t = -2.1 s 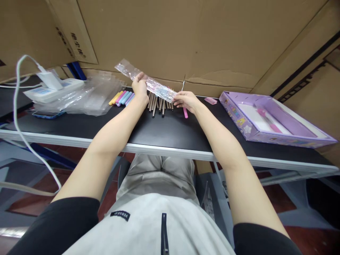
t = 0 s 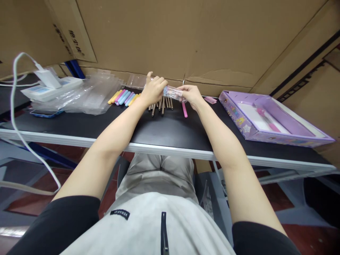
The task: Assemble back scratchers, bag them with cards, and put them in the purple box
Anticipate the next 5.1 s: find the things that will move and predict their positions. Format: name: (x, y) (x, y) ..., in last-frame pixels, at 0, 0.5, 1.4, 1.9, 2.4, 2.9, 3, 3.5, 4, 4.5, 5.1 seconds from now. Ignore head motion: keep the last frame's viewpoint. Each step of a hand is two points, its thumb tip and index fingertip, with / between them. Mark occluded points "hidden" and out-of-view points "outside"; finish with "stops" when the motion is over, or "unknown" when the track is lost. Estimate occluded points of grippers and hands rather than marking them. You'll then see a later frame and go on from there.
clear plastic sleeve bag: (165, 90) (158, 90) (140, 89) (154, 91) (154, 91) (153, 89) (152, 90) (155, 91) (160, 95) (143, 92) (159, 94)
pink back scratcher: (184, 106) (184, 106) (184, 106) (187, 104) (192, 95) (184, 90) (182, 92) (181, 92) (174, 93) (164, 96) (160, 94)
left hand: (164, 91)/(169, 89) (156, 92)/(155, 88) (162, 96)/(163, 96) (152, 92)/(153, 92) (150, 94)/(152, 93) (150, 95)/(151, 93) (150, 95)/(151, 93) (152, 95)/(154, 94) (158, 97)/(158, 95) (161, 97)/(164, 96) (156, 95)/(159, 95)
right hand: (171, 93)/(175, 92) (175, 96)/(175, 93) (177, 93)/(178, 93) (187, 107)/(188, 104) (193, 97)/(197, 96) (187, 89)/(193, 90) (187, 90)/(193, 91) (190, 93)/(191, 92) (179, 95)/(183, 93) (170, 98)/(172, 95) (175, 97)/(182, 99)

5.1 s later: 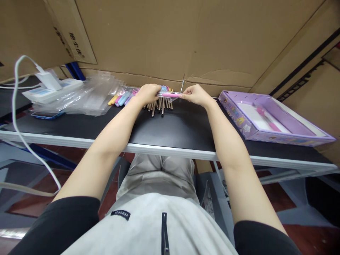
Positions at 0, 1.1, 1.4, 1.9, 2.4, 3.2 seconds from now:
clear plastic sleeve bag: (158, 94) (159, 95) (159, 95) (170, 104) (177, 107) (180, 107)
pink back scratcher: (159, 94) (159, 95) (159, 95) (169, 105) (175, 107) (178, 106)
left hand: (156, 96)/(159, 96) (159, 97)/(162, 97) (160, 96)/(167, 97) (170, 99)/(176, 97) (176, 104)/(183, 103) (171, 109)/(178, 107)
right hand: (175, 97)/(182, 99) (168, 102)/(176, 100) (167, 107)/(174, 107) (168, 97)/(177, 101) (177, 94)/(176, 95) (181, 101)/(180, 99)

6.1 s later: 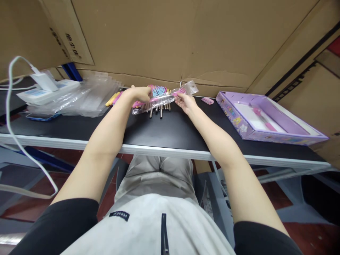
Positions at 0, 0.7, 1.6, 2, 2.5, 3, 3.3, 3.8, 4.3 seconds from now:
clear plastic sleeve bag: (165, 98) (159, 95) (154, 101) (155, 101) (155, 102) (156, 102) (157, 103) (141, 107) (140, 107)
pink back scratcher: (162, 98) (158, 96) (153, 101) (154, 101) (154, 102) (155, 102) (156, 103) (140, 107) (139, 107)
small pink card: (208, 101) (208, 101) (206, 99) (208, 98) (204, 91) (180, 90) (175, 93) (175, 96) (177, 94)
right hand: (176, 94)/(178, 93) (182, 92)/(184, 92) (207, 100)/(209, 99) (208, 100)/(209, 98) (207, 91)/(206, 91) (182, 92)/(184, 93) (177, 95)/(180, 96) (175, 97)/(177, 98) (174, 94)/(180, 96)

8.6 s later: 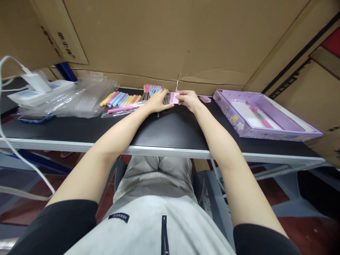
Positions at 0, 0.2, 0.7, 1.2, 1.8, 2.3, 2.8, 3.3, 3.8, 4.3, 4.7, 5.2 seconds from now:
clear plastic sleeve bag: (137, 107) (136, 107) (138, 106) (137, 106) (138, 106) (138, 106) (153, 102) (153, 103) (146, 63) (132, 73) (136, 77) (141, 80)
pink back scratcher: (134, 107) (134, 107) (136, 106) (135, 106) (137, 106) (137, 106) (150, 103) (150, 103) (143, 71) (134, 78) (139, 82) (144, 85)
small pink card: (174, 98) (175, 98) (173, 100) (170, 98) (172, 96) (171, 96) (175, 94) (176, 93) (152, 27) (104, 50) (107, 62) (113, 64)
left hand: (171, 106)/(170, 95) (172, 107)/(171, 95) (172, 108)/(173, 97) (172, 106)/(171, 95) (168, 106)/(169, 92) (169, 105)/(168, 92) (157, 100)/(155, 99) (156, 103)/(152, 104) (145, 68)/(140, 69) (134, 55)/(131, 73) (132, 57)/(132, 74) (141, 69)/(140, 75)
right hand: (175, 98)/(175, 94) (175, 97)/(172, 92) (173, 95)/(177, 97) (172, 98)/(175, 98) (175, 89)/(178, 93) (175, 96)/(174, 96) (177, 95)/(178, 94) (179, 92)/(180, 91) (170, 84)/(176, 84) (153, 98)/(162, 99) (159, 99)/(164, 99) (163, 99)/(168, 98)

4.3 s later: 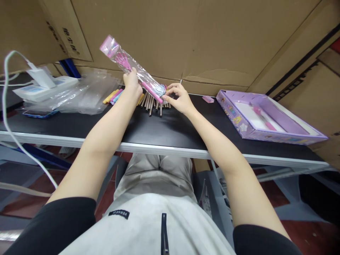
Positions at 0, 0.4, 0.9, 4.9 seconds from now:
clear plastic sleeve bag: (136, 71) (140, 75) (145, 78) (268, 116)
pink back scratcher: (138, 76) (143, 80) (147, 83) (268, 116)
small pink card: (109, 47) (111, 60) (117, 61) (253, 105)
left hand: (139, 53)/(135, 71) (137, 55)/(136, 72) (144, 68)/(143, 73) (157, 100)/(157, 100)
right hand: (157, 97)/(165, 98) (162, 97)/(167, 98) (166, 98)/(171, 97) (253, 100)/(264, 109)

